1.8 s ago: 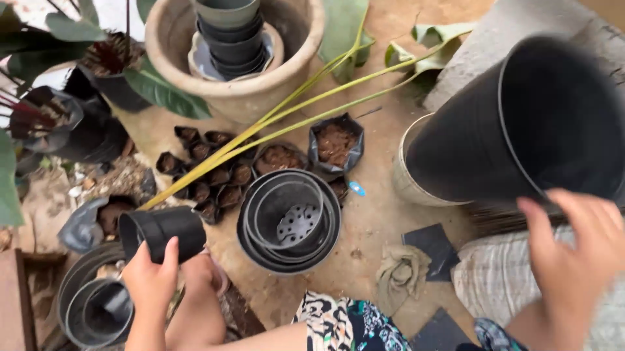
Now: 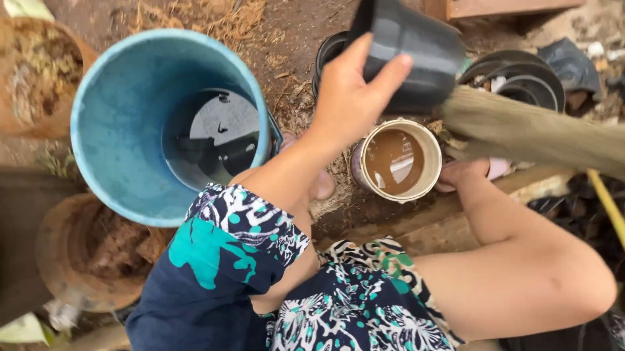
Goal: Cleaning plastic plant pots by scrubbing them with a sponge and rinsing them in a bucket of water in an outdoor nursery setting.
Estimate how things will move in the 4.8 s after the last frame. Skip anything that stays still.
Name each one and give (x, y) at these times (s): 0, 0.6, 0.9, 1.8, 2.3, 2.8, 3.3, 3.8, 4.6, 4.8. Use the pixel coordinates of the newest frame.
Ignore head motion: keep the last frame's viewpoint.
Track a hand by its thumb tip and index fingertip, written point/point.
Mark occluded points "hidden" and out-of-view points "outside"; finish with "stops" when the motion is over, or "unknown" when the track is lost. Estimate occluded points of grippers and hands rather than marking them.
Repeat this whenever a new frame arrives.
black plastic plant pot: (405, 57) (434, 70) (424, 77) (432, 111) (401, 135) (383, 141) (393, 141) (400, 145) (405, 150) (407, 153)
olive green cloth: (527, 132) (416, 166) (423, 167) (462, 136) (463, 163) (442, 148) (439, 160) (451, 161) (458, 162) (462, 163)
left hand: (408, 57)/(407, 46) (441, 74)/(441, 67) (424, 78)/(419, 63) (439, 110)/(436, 108) (387, 112)/(383, 117) (360, 125)/(366, 130) (360, 123)/(368, 129) (369, 126)/(376, 128) (379, 126)/(382, 127) (382, 127)/(385, 129)
right hand: (556, 151)/(544, 144) (379, 174)/(387, 162) (445, 157)/(444, 152) (456, 131)/(460, 125) (460, 126)/(467, 114) (410, 139)/(435, 135) (408, 172)/(424, 162) (434, 149)/(449, 143) (421, 156)/(460, 139) (447, 149)/(453, 153)

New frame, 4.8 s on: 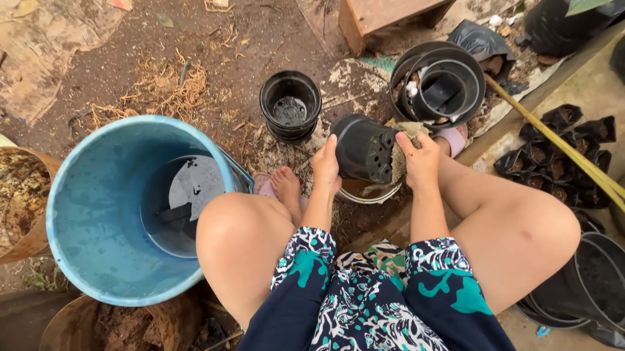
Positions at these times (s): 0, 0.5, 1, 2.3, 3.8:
olive green cloth: (408, 139) (399, 134) (394, 134) (408, 139) (409, 142)
right hand: (396, 133)/(403, 135) (382, 138)/(387, 147) (376, 142)/(386, 156) (392, 137)/(394, 157) (402, 148)/(408, 134)

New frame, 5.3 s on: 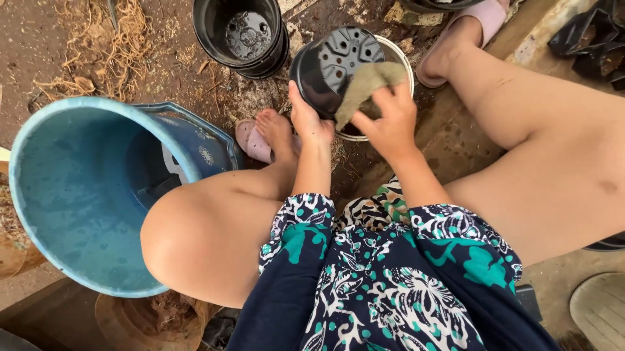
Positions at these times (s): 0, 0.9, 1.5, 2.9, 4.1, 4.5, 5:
black plastic plant pot: (337, 71) (336, 75) (345, 64) (365, 50) (373, 99) (368, 33) (336, 46)
olive green cloth: (368, 86) (373, 100) (396, 97) (411, 67) hidden (436, 19) (382, 101)
left hand: (291, 77)/(307, 80) (293, 83)/(306, 81) (304, 70)/(314, 66) (327, 64)/(354, 48) (407, 121)/(391, 130) (370, 93)/(301, 51) (335, 79)/(279, 49)
right hand: (358, 101)/(364, 101) (369, 93)/(374, 105) (405, 87)/(406, 87) (387, 89)/(402, 66) (431, 14)/(374, 51) (408, 63)/(448, 9) (402, 67)/(413, 49)

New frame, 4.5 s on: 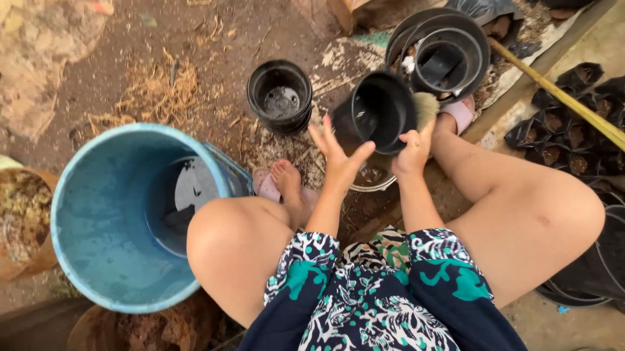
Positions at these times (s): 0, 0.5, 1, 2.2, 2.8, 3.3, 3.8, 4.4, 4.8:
black plastic plant pot: (375, 113) (355, 115) (359, 123) (348, 120) outside (146, 215) (166, 203) (180, 175) (209, 194)
olive green cloth: (424, 109) (384, 160) (383, 142) (378, 149) (401, 158) (391, 156) (380, 152) hidden hidden
left hand: (377, 149)/(328, 116) (351, 138)/(311, 113) (347, 136)/(316, 113) (307, 134)/(326, 115) (115, 193)/outside (165, 222)/(146, 233) (212, 220)/(181, 183) (180, 201)/(156, 167) (191, 224)/(180, 207)
right hand: (404, 136)/(432, 104) (400, 136)/(408, 126) (388, 164)/(378, 147) (382, 162)/(382, 157) (413, 140)/(409, 133) (390, 139)/(401, 133) (374, 157)/(380, 130) (364, 170)/(371, 151) (365, 161)/(367, 155)

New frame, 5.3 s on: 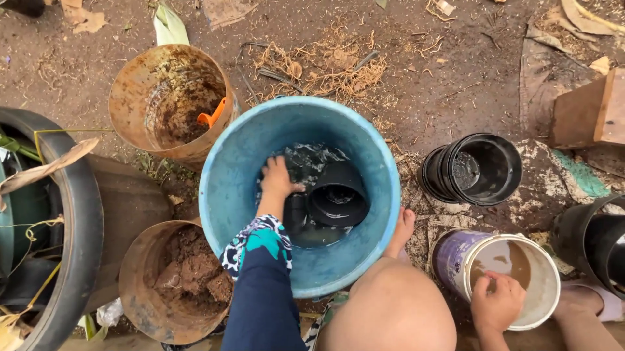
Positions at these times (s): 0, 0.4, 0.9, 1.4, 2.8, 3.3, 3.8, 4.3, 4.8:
small black plastic pot: hidden (295, 166) (290, 166) (284, 167) (292, 173) (283, 176) (287, 185) (279, 166) (275, 195)
left hand: (305, 188)/(281, 162) (303, 172)/(278, 154) (308, 179)/(287, 174) (292, 168)/(265, 148) (283, 192)/(284, 157) (294, 181)/(271, 149) (294, 201)/(276, 172) (259, 172)/(243, 142) (260, 161)/(250, 154)
right hand: (490, 279)/(488, 273) (490, 277)/(488, 273) (487, 278)/(485, 277) (487, 276)/(491, 273) (488, 279)/(493, 273) (500, 265)/(532, 264) (347, 185)/(339, 172) (278, 179)/(285, 177) (267, 157)/(280, 160)

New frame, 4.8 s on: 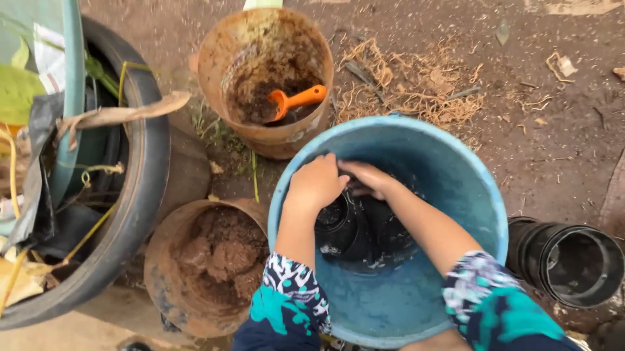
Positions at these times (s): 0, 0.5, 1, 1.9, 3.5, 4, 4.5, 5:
small black plastic pot: (335, 210) (334, 210) (392, 171) (407, 176) outside outside outside hidden
left hand: (345, 177)/(331, 163) (344, 177)/(335, 163) (385, 146)/(370, 146) (376, 134)/(388, 155) outside outside outside (361, 224)/(354, 196)
right hand: (334, 164)/(340, 168) (340, 203)/(338, 200) (401, 186)/(415, 148) (432, 187)/(452, 152) (456, 212)/(457, 194) unknown

